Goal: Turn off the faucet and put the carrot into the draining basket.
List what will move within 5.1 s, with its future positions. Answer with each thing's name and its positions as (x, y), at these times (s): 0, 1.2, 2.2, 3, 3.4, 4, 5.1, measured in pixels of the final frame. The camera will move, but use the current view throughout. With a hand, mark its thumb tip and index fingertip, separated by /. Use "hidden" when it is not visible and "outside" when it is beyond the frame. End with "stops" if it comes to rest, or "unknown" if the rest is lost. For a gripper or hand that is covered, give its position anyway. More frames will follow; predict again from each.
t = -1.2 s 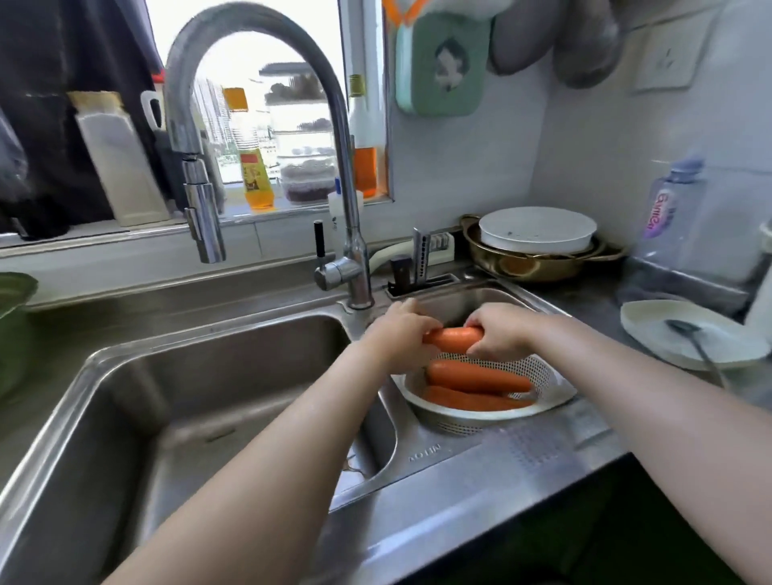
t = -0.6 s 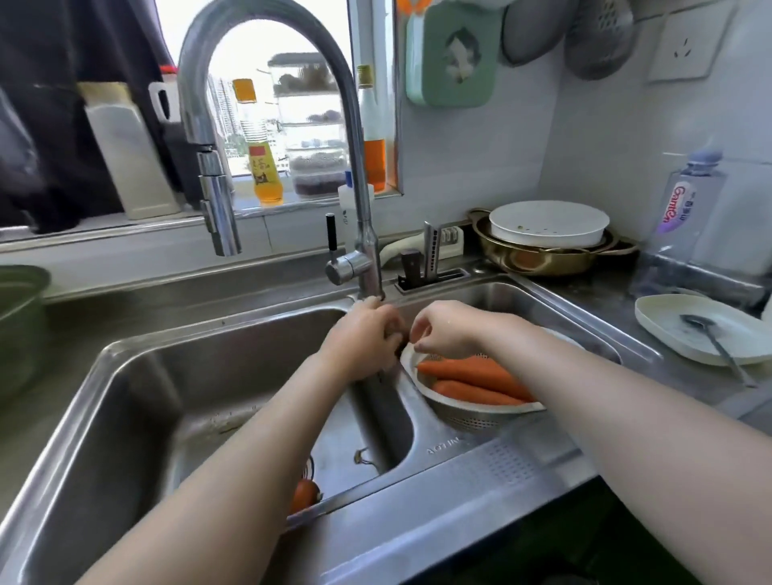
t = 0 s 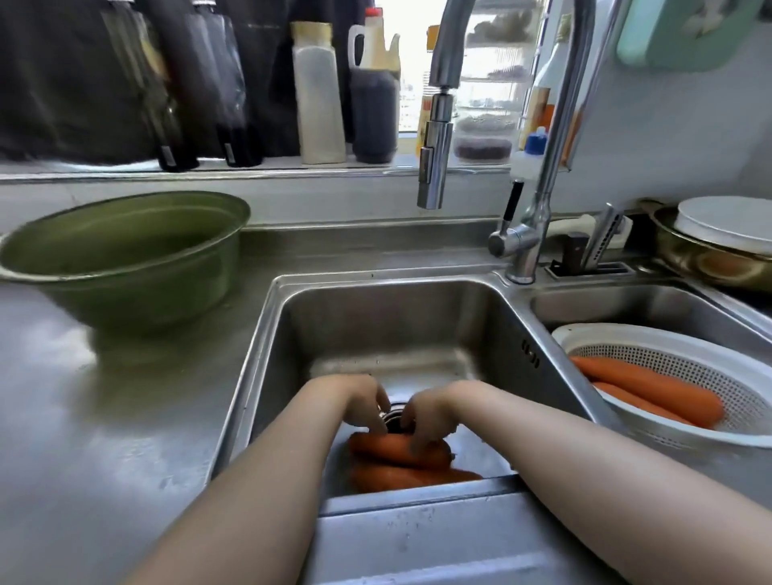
orange carrot: (401, 449) (602, 292) hidden (630, 356) (630, 356) (630, 356) hidden
orange carrot: (410, 479) (410, 479) (410, 479) (410, 479) (424, 444) (509, 324) (669, 352)
left hand: (385, 432)/(388, 409) (575, 304)/(576, 266) (574, 316)/(571, 310) (391, 460)/(387, 438) (389, 453)/(391, 422) (478, 331)/(469, 322) (649, 356)/(628, 330)
right hand: (408, 453)/(411, 434) (593, 317)/(593, 291) (593, 324)/(576, 321) (412, 479)/(412, 466) (416, 460)/(408, 435) (525, 349)/(515, 309) (675, 364)/(667, 330)

